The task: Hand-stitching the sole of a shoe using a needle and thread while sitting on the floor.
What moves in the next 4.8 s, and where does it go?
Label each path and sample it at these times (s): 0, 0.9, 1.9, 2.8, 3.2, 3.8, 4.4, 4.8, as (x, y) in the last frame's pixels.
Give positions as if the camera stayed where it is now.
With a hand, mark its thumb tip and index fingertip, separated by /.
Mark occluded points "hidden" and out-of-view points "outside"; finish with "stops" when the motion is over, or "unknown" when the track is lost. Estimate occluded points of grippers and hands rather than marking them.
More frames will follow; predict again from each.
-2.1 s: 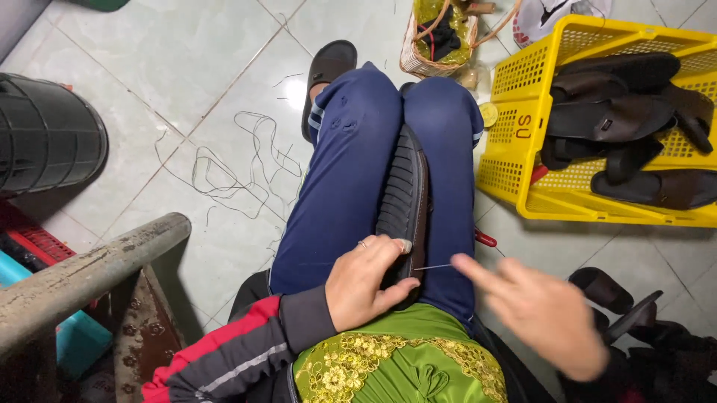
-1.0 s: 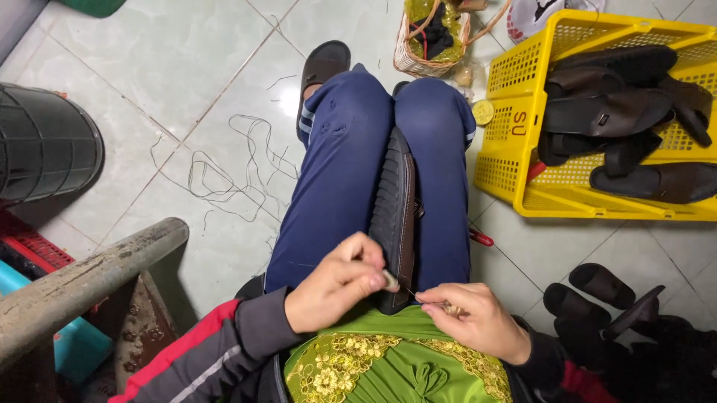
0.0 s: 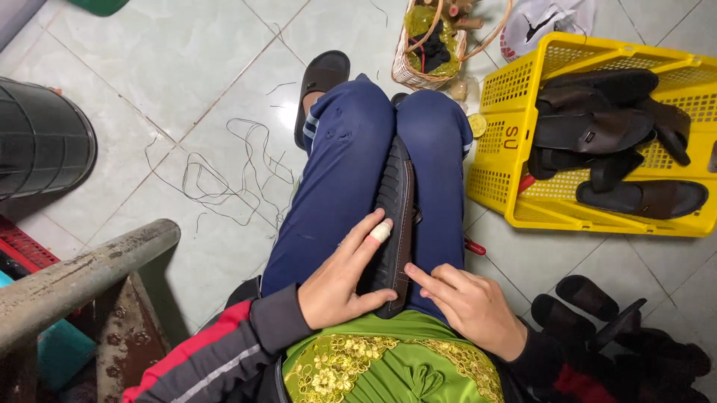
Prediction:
wooden-handled stitching awl: (431, 282) (424, 276) (446, 291) (433, 285) (428, 289) (439, 298) (438, 286) (436, 271)
stitching thread: hidden hidden (324, 267) (320, 263) (317, 264) (399, 289) (404, 278) (365, 258)
left hand: (393, 296)/(391, 224) (377, 292)/(371, 286) (405, 295)/(411, 285) (401, 300)/(392, 295) (399, 302)/(390, 296) (372, 285)/(381, 289) (346, 176)/(361, 209) (398, 294)/(392, 215)
right hand: (427, 295)/(408, 267) (417, 288)/(419, 274) (444, 296)/(437, 287) (431, 293)/(428, 281) (429, 292)/(424, 286) (422, 308)/(415, 279) (423, 300)/(414, 273) (428, 283)/(410, 257)

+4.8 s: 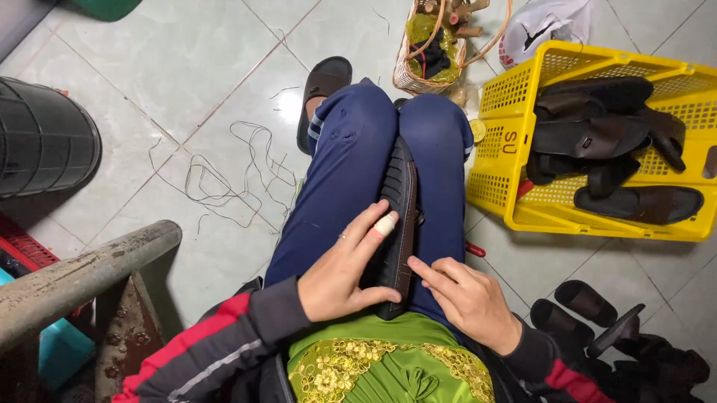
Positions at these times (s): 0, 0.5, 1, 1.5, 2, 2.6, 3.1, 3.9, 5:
wooden-handled stitching awl: (437, 273) (430, 272) (415, 270) (416, 277) (420, 278) (429, 285) (439, 278) (581, 280) (440, 267)
stitching thread: (366, 260) (317, 234) (317, 234) (349, 253) (382, 272) (323, 254) (319, 260) (423, 273) (316, 218)
left hand: (399, 296)/(394, 217) (390, 294)/(389, 219) (395, 300)/(392, 221) (366, 296)/(359, 295) (381, 281)/(381, 246) (401, 286)/(404, 279) (396, 292)/(390, 287) (380, 284)/(367, 246) (376, 266)/(382, 201)
right hand: (429, 285)/(411, 259) (427, 284)/(405, 260) (411, 283)/(405, 260) (409, 285)/(412, 268) (417, 284)/(411, 261) (432, 292)/(426, 279) (444, 288)/(436, 271) (594, 283)/(581, 247) (428, 277)/(409, 250)

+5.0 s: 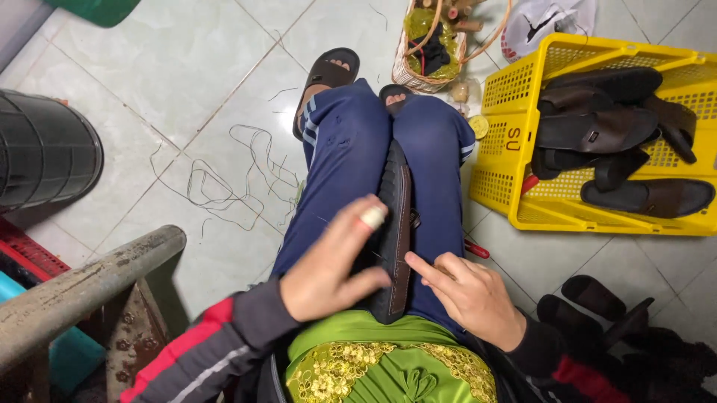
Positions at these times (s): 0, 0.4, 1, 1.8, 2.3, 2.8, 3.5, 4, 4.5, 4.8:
wooden-handled stitching awl: (440, 270) (438, 269) (418, 276) (418, 281) (482, 274) (430, 286) (456, 309) (438, 302) (444, 292) (440, 282)
stitching thread: (316, 219) (316, 219) hidden hidden (419, 271) (315, 265) (309, 266) (398, 282) (399, 272) (403, 272)
left hand: (374, 270)/(379, 206) (391, 302)/(385, 218) (394, 312)/(391, 230) (374, 292)/(387, 285) (403, 292)/(400, 254) (401, 305)/(400, 292) (397, 305)/(392, 296) (370, 270)/(383, 282) (391, 125)/(411, 154) (323, 103)/(329, 140)
right hand: (428, 280)/(408, 254) (434, 283)/(404, 254) (413, 288)/(405, 266) (414, 287)/(413, 270) (474, 295)/(443, 263) (435, 295)/(428, 286) (462, 309)/(450, 297) (422, 311)/(415, 293) (424, 298)/(413, 293) (430, 291)/(418, 269)

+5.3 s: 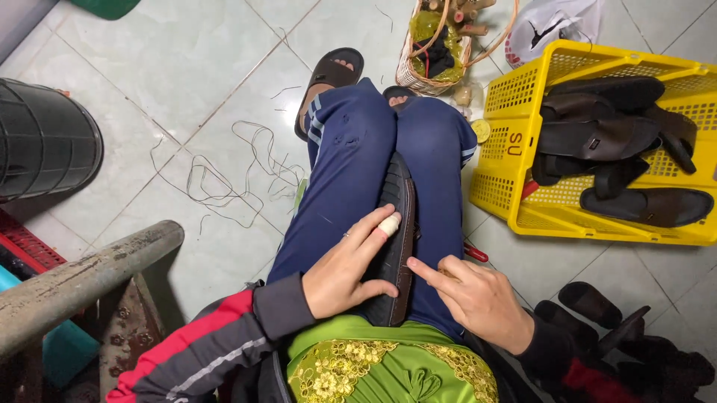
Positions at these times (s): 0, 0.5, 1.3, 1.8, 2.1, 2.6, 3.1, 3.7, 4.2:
wooden-handled stitching awl: (441, 272) (418, 272) (425, 272) (453, 295) (428, 288) (443, 286) (447, 286) (462, 267) (471, 279)
stitching thread: (366, 253) (326, 231) (375, 262) (326, 256) (323, 259) (308, 262) (408, 263) (354, 219) (354, 219)
left hand: (396, 295)/(397, 218) (398, 298)/(401, 222) (383, 278)/(380, 251) (406, 286)/(418, 275) (405, 298)/(400, 288) (382, 279)/(376, 286) (385, 175)/(407, 201) outside (438, 399)/outside
right hand: (439, 285)/(411, 259) (413, 283)/(408, 261) (423, 284)/(411, 259) (456, 306)/(432, 285) (435, 294)/(427, 283) (424, 305)/(425, 259) (423, 286)/(415, 279) (442, 268)/(436, 255) (449, 278)/(449, 260)

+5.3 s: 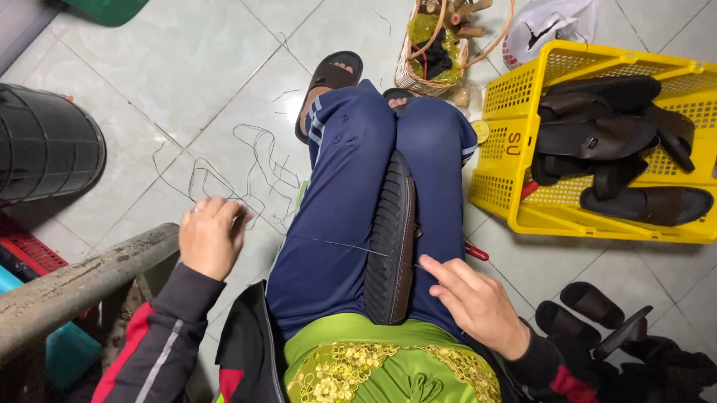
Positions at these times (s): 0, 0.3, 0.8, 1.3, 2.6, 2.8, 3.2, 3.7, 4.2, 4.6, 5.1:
wooden-handled stitching awl: (444, 276) (441, 267) (423, 263) (427, 274) (474, 282) (431, 266) (469, 296) (448, 291) (446, 272) (441, 259) (441, 259)
stitching thread: (342, 245) hidden hidden hidden (325, 251) (326, 249) (325, 252) (408, 274) (412, 259) (369, 242) (320, 223)
left hand: (250, 225)/(243, 215) (386, 284)/(381, 226) (405, 282)/(407, 203) (385, 277)/(394, 276) (405, 285)/(402, 278) (405, 284)/(401, 279) (405, 285)/(402, 279) (381, 259)/(395, 270) (368, 157)/(384, 192) (393, 272)/(394, 207) (396, 278)/(394, 211)
right hand: (434, 288)/(426, 257) (432, 278)/(416, 252) (414, 268)/(416, 250) (417, 276)/(421, 261) (476, 290)/(468, 274) (436, 277)/(430, 259) (468, 295)/(455, 289) (428, 294)/(421, 280) (427, 281)/(421, 259) (432, 273)/(416, 245) (433, 271)/(412, 246)

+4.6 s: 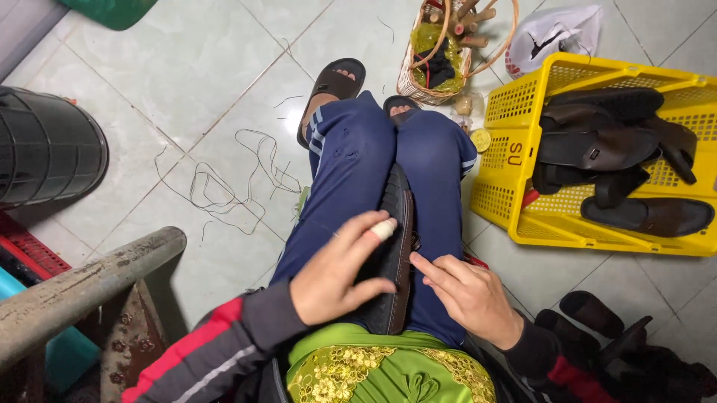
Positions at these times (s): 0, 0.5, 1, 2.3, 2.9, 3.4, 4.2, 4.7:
wooden-handled stitching awl: (437, 269) (437, 268) (418, 267) (434, 296) (546, 270) (453, 294) (441, 263) (444, 274)
stitching thread: (366, 253) (316, 234) (316, 234) (325, 257) (437, 259) (410, 268) (321, 223) (321, 223)
left hand: (389, 282)/(390, 219) (393, 288)/(390, 221) (400, 285)/(395, 219) (402, 286)/(411, 273) (397, 282)/(376, 246) (393, 214)/(416, 227) (386, 273)/(390, 215) (394, 278)/(397, 220)
right hand: (429, 283)/(412, 255) (430, 281)/(409, 256) (409, 273)/(407, 253) (442, 302)/(422, 284) (570, 259)/(555, 230) (430, 294)/(421, 283) (431, 274)/(411, 247) (437, 281)/(413, 250)

